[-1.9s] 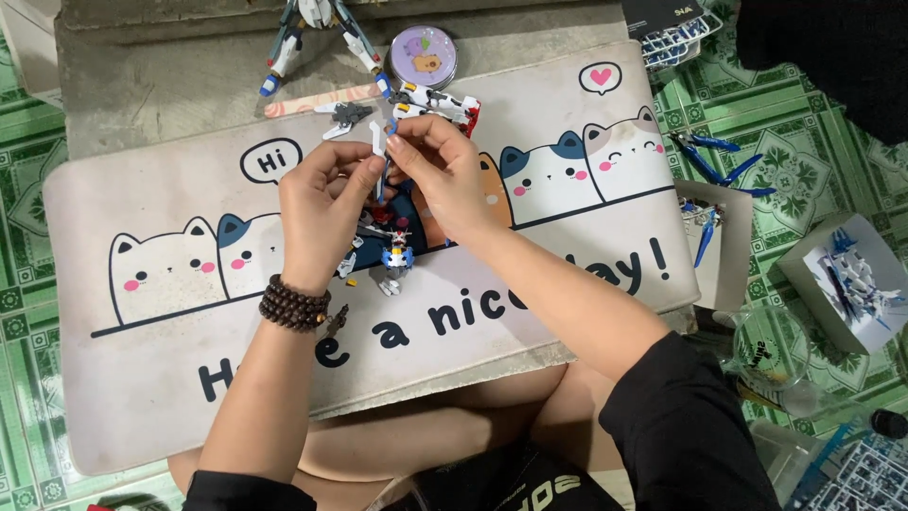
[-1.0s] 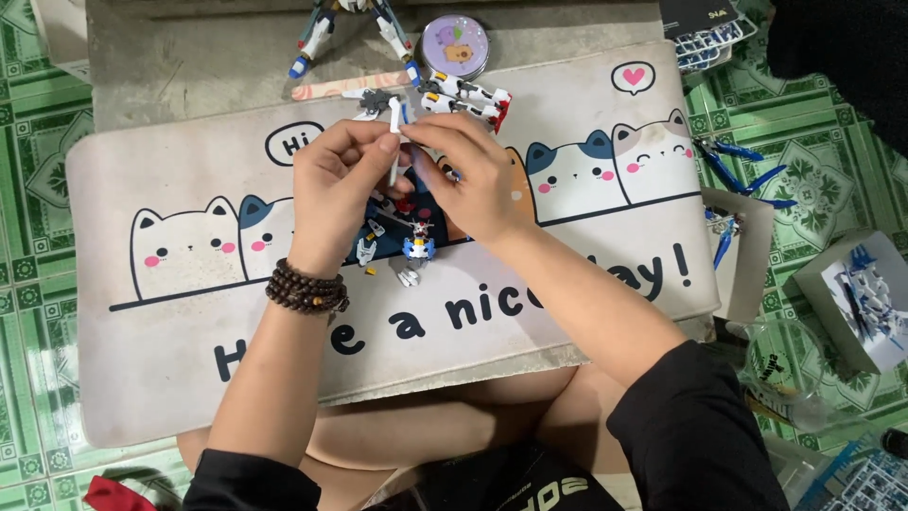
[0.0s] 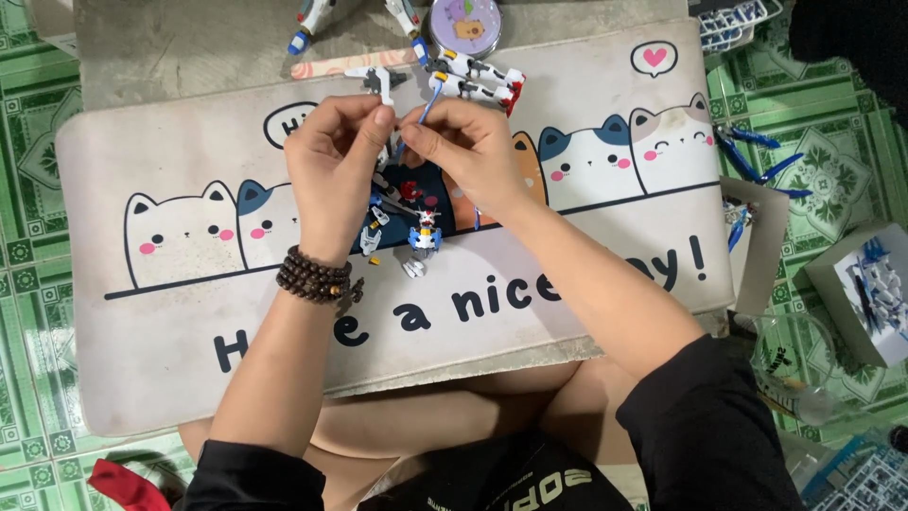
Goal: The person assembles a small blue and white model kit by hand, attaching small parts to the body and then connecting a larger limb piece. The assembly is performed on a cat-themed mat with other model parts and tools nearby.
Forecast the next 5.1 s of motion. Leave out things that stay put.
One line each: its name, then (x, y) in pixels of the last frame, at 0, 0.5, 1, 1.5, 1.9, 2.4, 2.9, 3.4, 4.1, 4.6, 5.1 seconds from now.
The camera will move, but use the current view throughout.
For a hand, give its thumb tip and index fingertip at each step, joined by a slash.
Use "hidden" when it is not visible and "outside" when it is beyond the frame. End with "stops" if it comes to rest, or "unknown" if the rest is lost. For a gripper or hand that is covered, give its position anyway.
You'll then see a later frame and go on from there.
white and grey model part: (386, 108) (393, 103) (400, 109) (415, 112) (418, 102) (412, 102) (410, 102) (415, 102) (413, 105) (395, 99) (380, 85)
thin blue model strip: (424, 114) (418, 109) (424, 112) (423, 114) (430, 102) (425, 105) (417, 112) (427, 102) (424, 110) (432, 120) (433, 94)
left hand: (389, 117)/(386, 109) (394, 121)/(389, 110) (395, 125)/(396, 114) (401, 125)/(407, 111) (402, 129)/(406, 106) (396, 127)/(390, 95) (395, 125)/(393, 104) (402, 132)/(400, 104) (405, 139)/(402, 122) (401, 135)/(390, 115) (378, 119)/(373, 102)
right hand: (407, 138)/(403, 135) (405, 134)/(417, 131) (411, 135)/(419, 146) (409, 136)/(424, 128) (417, 125)/(429, 124) (418, 124)/(427, 128) (418, 121)/(421, 126) (419, 125)/(424, 127) (426, 114)/(430, 122) (442, 105)/(435, 86) (426, 116)/(422, 115)

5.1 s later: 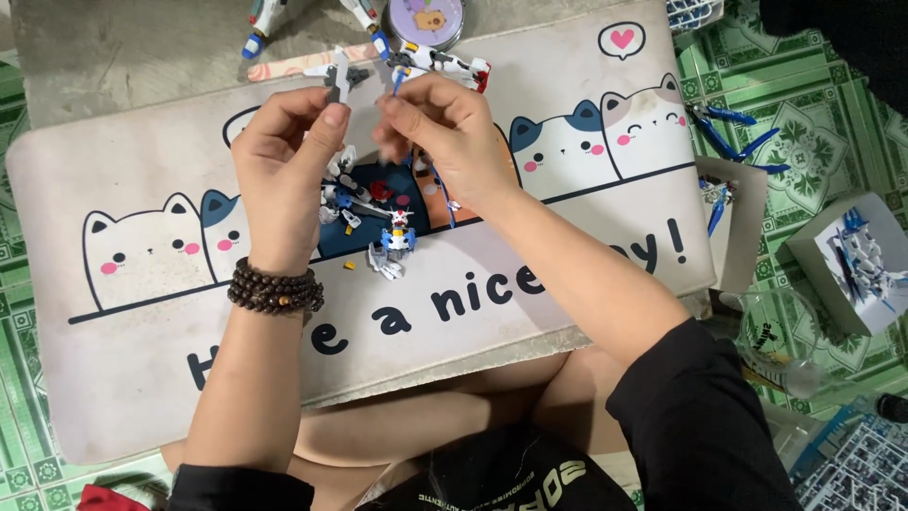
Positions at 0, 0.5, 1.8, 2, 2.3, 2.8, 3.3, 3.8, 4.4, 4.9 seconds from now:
white and grey model part: (339, 82) (364, 92) (368, 106) (369, 107) (379, 110) (382, 120) (384, 119) (372, 110) (377, 112) (379, 115)
thin blue model strip: (396, 88) (384, 90) (379, 109) (380, 109) (388, 110) (390, 122) (388, 124) (379, 114) (384, 116) (385, 120)
left hand: (340, 117)/(333, 100) (363, 132)/(361, 121) (365, 141)/(364, 136) (365, 144)/(364, 138) (372, 149)/(369, 141) (371, 150)/(369, 138) (366, 151)/(368, 133) (360, 138)/(356, 115) (365, 141)/(362, 119) (363, 143)/(368, 122)
right hand: (390, 112)/(386, 111) (382, 126)/(397, 134) (376, 139)/(391, 150) (376, 143)/(391, 150) (377, 142)/(397, 156) (398, 118)/(395, 149) (397, 117)/(383, 95) (397, 106)/(395, 79) (399, 103)/(394, 85) (396, 108)/(381, 85)

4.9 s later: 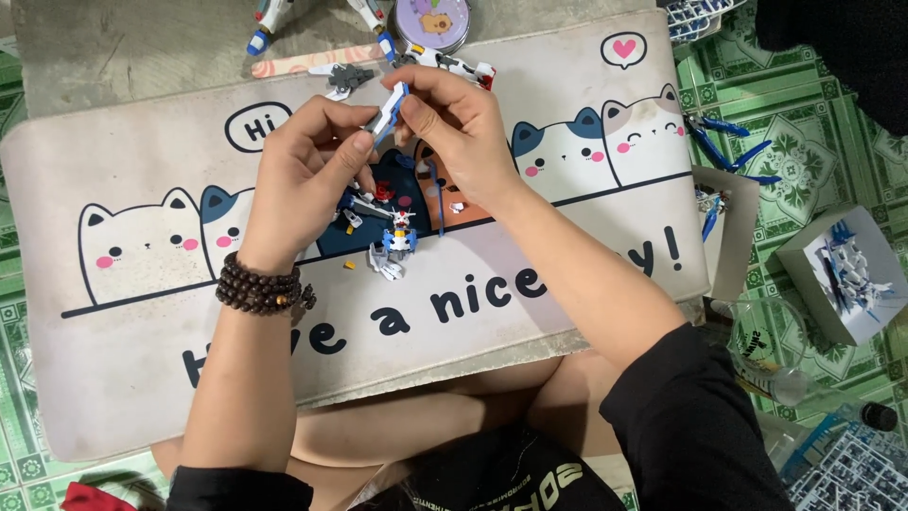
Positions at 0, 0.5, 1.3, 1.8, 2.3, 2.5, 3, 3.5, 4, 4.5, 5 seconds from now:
white and grey model part: (384, 114) (385, 114) (374, 118) (382, 115) (376, 117) (374, 120) (374, 110) (375, 122) (379, 116) (375, 116) (365, 117)
thin blue model strip: (390, 119) (391, 120) (379, 125) (385, 122) (380, 123) (378, 126) (377, 118) (377, 130) (378, 124) (372, 123) (361, 122)
left hand: (368, 142)/(373, 121) (371, 141)/(369, 124) (381, 140)/(370, 105) (370, 135)/(369, 107) (364, 130)/(372, 100) (364, 127)/(372, 105) (351, 128)/(355, 104) (360, 137)/(342, 134) (359, 139)/(353, 116) (355, 132)/(347, 111) (345, 126)/(346, 104)
right hand: (402, 107)/(388, 85) (403, 106)/(388, 89) (407, 103)/(392, 91) (406, 110)/(396, 97) (396, 120)/(388, 106) (394, 126)/(385, 109) (403, 110)/(390, 96) (389, 130)/(384, 116) (396, 123)/(395, 108) (393, 127)/(388, 114) (388, 136)/(368, 107)

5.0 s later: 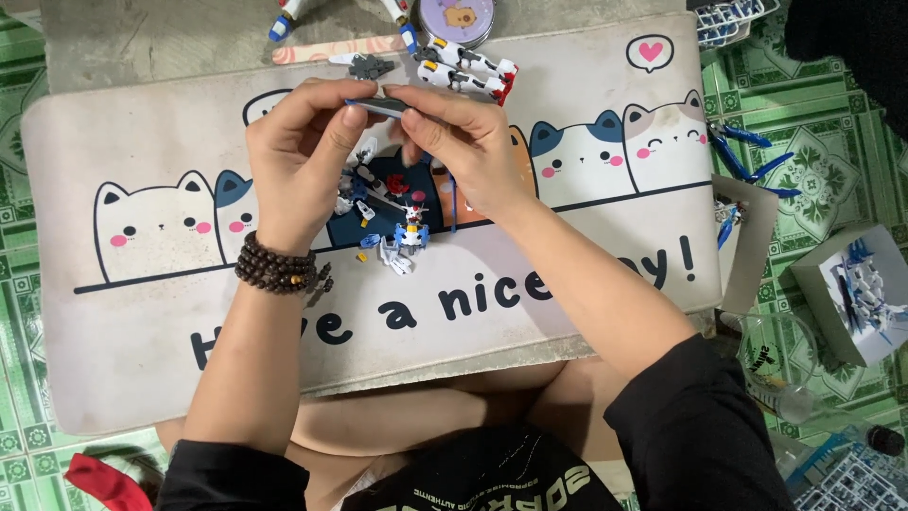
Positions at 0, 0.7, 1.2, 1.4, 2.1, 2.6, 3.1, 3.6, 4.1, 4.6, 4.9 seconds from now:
white and grey model part: (386, 106) (392, 96) (394, 93) (388, 103) (384, 107) (394, 104) (393, 114) (415, 108) (414, 137) (408, 153) (417, 160)
thin blue model strip: (382, 111) (392, 101) (395, 99) (395, 101) (395, 107) (394, 112) (393, 122) (417, 115) (420, 135) (419, 152) (418, 164)
white and grey model part: (382, 200) (382, 200) (382, 200) (382, 200) (382, 200) (382, 200) (382, 200) (382, 200) (380, 191) (392, 177) (355, 104)
left hand: (365, 115)/(368, 92) (362, 106)/(364, 90) (377, 118)/(376, 91) (366, 122)/(368, 93) (371, 119)/(366, 99) (389, 121)/(383, 95) (387, 118)/(380, 100) (407, 134)/(399, 102) (378, 204)/(372, 183) (387, 170)/(387, 170) (342, 97)/(346, 93)
right hand: (408, 127)/(390, 96) (430, 98)/(424, 64) (417, 112)/(418, 83) (404, 124)/(405, 83) (410, 122)/(402, 100) (411, 121)/(392, 91) (400, 116)/(384, 103) (434, 91)/(426, 82) (403, 132)/(399, 108) (412, 125)/(384, 122) (443, 114)/(419, 111)

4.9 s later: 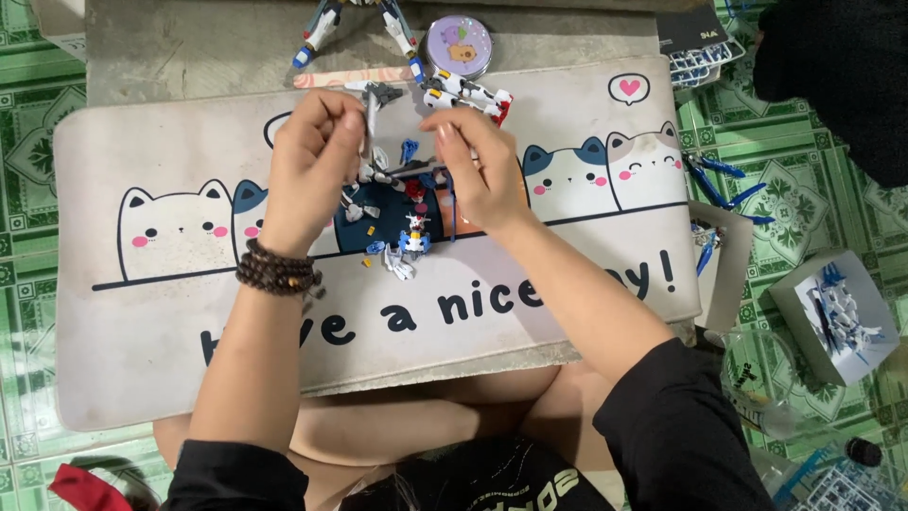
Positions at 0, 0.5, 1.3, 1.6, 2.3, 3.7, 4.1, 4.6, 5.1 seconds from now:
white and grey model part: (369, 125) (377, 128) (384, 128) (392, 132) (408, 140) (409, 136) (409, 141) (401, 133) (402, 133)
thin blue model strip: (454, 212) (441, 175) (417, 107) (424, 128) (415, 135) (418, 136) (416, 142) (409, 137) (408, 140)
left hand: (358, 120)/(361, 116) (382, 139)/(362, 92) (391, 137)/(388, 124) (398, 139)/(392, 123) (412, 152)/(407, 136) (407, 167)/(409, 134) (400, 169)/(405, 141) (391, 159)/(403, 125) (391, 154)/(397, 130)
right hand: (443, 133)/(423, 131) (454, 197)/(455, 193) (422, 124)/(420, 108) (429, 125)/(432, 121) (415, 141)/(421, 131) (425, 132)/(419, 106) (422, 138)/(420, 123) (426, 125)/(418, 108) (426, 128)/(422, 113)

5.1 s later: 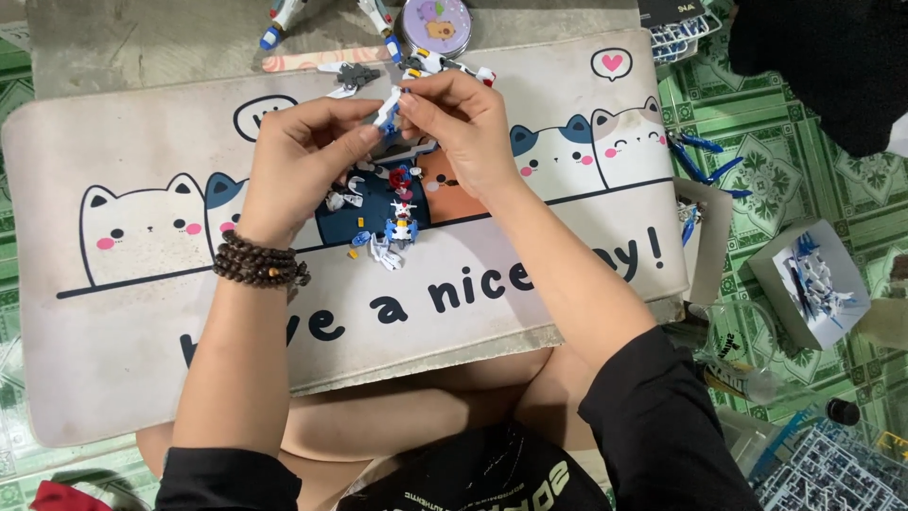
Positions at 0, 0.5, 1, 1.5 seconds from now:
left hand: (373, 136)/(378, 111) (371, 136)/(382, 107) (389, 156)/(391, 116) (379, 132)/(385, 102)
right hand: (409, 108)/(404, 92) (405, 110)/(397, 71) (409, 107)/(400, 95) (407, 110)/(398, 96)

